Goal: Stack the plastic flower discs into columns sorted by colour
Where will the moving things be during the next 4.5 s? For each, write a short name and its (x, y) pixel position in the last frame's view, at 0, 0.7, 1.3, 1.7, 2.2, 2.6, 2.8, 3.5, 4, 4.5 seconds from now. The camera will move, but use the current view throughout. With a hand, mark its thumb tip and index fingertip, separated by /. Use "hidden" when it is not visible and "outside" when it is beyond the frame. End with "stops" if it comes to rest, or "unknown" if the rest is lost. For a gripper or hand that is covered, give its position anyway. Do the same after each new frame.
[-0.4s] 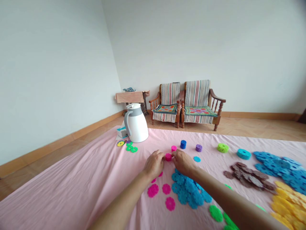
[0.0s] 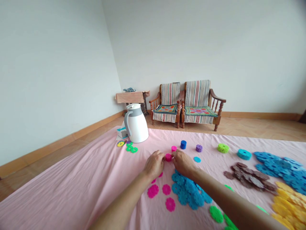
pink flower disc: (161, 174) (160, 173) (162, 157) (169, 154) hidden hidden hidden hidden hidden hidden
pink flower disc: (154, 181) (154, 181) (154, 181) (154, 181) (154, 181) (153, 179) (156, 175) (169, 154) hidden hidden
pink flower disc: (152, 193) (152, 193) (152, 193) (152, 193) (152, 193) (152, 193) (152, 193) (152, 193) (152, 193) (151, 181)
left hand: (160, 162)/(166, 163) (159, 181)/(161, 173) (160, 160)/(163, 157) (167, 157)/(171, 155) (157, 167)/(162, 166) (148, 184)/(153, 180) (152, 180)/(156, 175) (167, 157)/(170, 155) (151, 192)/(156, 184) (149, 184)/(155, 186)
right hand: (170, 160)/(171, 158) (214, 186)/(207, 185) (227, 202)/(217, 194) (226, 204)/(217, 195) (226, 202)/(216, 195) (225, 204)/(216, 196) (225, 204)/(215, 196) (226, 203)/(215, 199) (224, 203)/(216, 202) (222, 203)/(214, 200)

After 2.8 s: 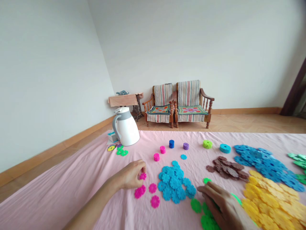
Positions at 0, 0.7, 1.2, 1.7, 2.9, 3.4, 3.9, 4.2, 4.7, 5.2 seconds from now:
pink flower disc: (142, 176) (156, 155) hidden hidden hidden hidden hidden hidden hidden hidden
pink flower disc: (138, 194) (138, 194) (138, 194) (138, 182) (149, 159) (147, 165) (154, 154) (155, 153) hidden hidden
left hand: (139, 181)/(144, 176) (156, 158)/(158, 156) (138, 193)/(142, 185) (136, 185)/(141, 187) (146, 161)/(150, 159) (144, 169)/(150, 165) (155, 157)/(156, 154) (156, 157)/(157, 153) (149, 176)/(154, 173) (149, 195)/(154, 191)
right hand: (204, 196)/(197, 191) (204, 196)/(196, 193) (203, 196)/(197, 195) (201, 196)/(196, 195) (201, 195)/(196, 195) (202, 195)/(197, 198) (202, 195)/(196, 195) (202, 195)/(197, 198) (202, 195)/(196, 194) (202, 195)/(195, 194)

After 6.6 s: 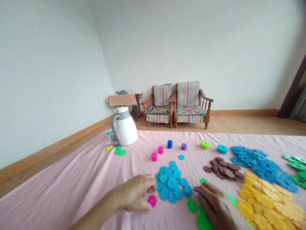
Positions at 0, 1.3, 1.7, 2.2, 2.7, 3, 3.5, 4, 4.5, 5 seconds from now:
pink flower disc: (152, 201) (154, 154) hidden hidden hidden hidden hidden hidden hidden hidden
pink flower disc: (139, 190) (139, 190) (139, 190) (139, 190) (141, 186) (149, 158) (154, 153) hidden hidden hidden
left hand: (147, 209)/(154, 199) (153, 157)/(155, 154) (147, 161)/(150, 159) (135, 196)/(138, 187) (136, 190)/(141, 187) (146, 164)/(149, 159) (153, 158)/(153, 153) (148, 153)/(150, 151) (145, 160)/(148, 164) (147, 160)/(152, 162)
right hand: (199, 195)/(193, 193) (199, 195)/(192, 192) (198, 195)/(192, 191) (199, 196)/(193, 195) (199, 195)/(192, 192) (199, 196)/(193, 194) (199, 195)/(192, 192) (199, 196)/(192, 193) (176, 176)/(172, 178) (158, 161)/(159, 158)

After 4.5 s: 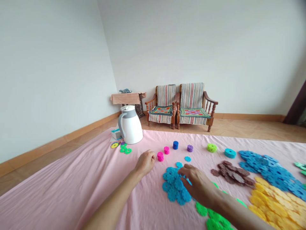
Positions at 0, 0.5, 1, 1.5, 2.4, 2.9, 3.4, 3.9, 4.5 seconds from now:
left hand: (150, 159)/(154, 163) (153, 159)/(157, 162) (153, 160)/(158, 161) (155, 158)/(157, 154) (161, 160)/(162, 151) (161, 160)/(162, 152) (153, 148)/(151, 145) (147, 157)/(146, 155) (152, 175)/(156, 175)
right hand: (183, 177)/(180, 179) (164, 161)/(165, 158) (163, 161)/(165, 158) (168, 160)/(169, 160) (204, 191)/(199, 193) (204, 191)/(198, 194) (202, 192)/(200, 199) (203, 193)/(199, 197) (203, 193)/(201, 199)

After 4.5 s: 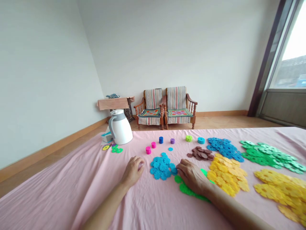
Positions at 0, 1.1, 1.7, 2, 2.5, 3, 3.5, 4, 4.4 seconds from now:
light blue flower disc: hidden hidden (174, 170) (174, 170) (177, 161) (171, 149) (171, 149) (170, 149) hidden
light blue flower disc: (164, 155) (164, 155) (164, 155) (164, 155) (164, 155) (164, 155) (163, 153) (171, 146) (171, 148)
left hand: (142, 165)/(145, 165) (142, 163)/(144, 163) (142, 162)/(144, 162) (142, 163)/(143, 161) (145, 162)/(147, 163) (147, 166)/(148, 170) stops
right hand: (179, 170)/(178, 175) (177, 175)/(173, 171) (177, 176)/(174, 169) (180, 176)/(175, 172) (180, 165)/(177, 159) (170, 149)/(172, 148) (168, 154)/(161, 153) (172, 147)/(170, 147) (171, 145)/(172, 147)

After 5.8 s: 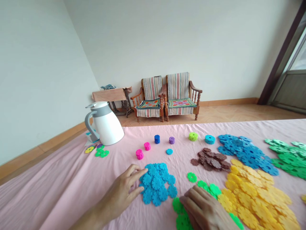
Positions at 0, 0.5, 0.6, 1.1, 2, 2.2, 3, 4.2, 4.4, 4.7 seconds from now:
light blue flower disc: hidden hidden hidden hidden (147, 169) (159, 157) (170, 150) (162, 150) stops
light blue flower disc: hidden hidden hidden hidden hidden hidden hidden (148, 165) (148, 164) (158, 149)
left hand: (142, 187)/(150, 171) (146, 176)/(150, 180) (146, 174)/(150, 177) (146, 181)/(152, 171) (149, 175)/(149, 169) (161, 161)/(160, 156) (172, 155)/(176, 152) (144, 169)/(151, 166) (145, 167)/(150, 164) (156, 153)/(160, 150)
right hand: (190, 207)/(183, 211) (189, 203)/(185, 211) (192, 194)/(184, 194) (188, 195)/(193, 171) (197, 205)/(194, 181) (196, 205)/(196, 184) (198, 203)/(195, 183) (202, 204)/(197, 184) stops

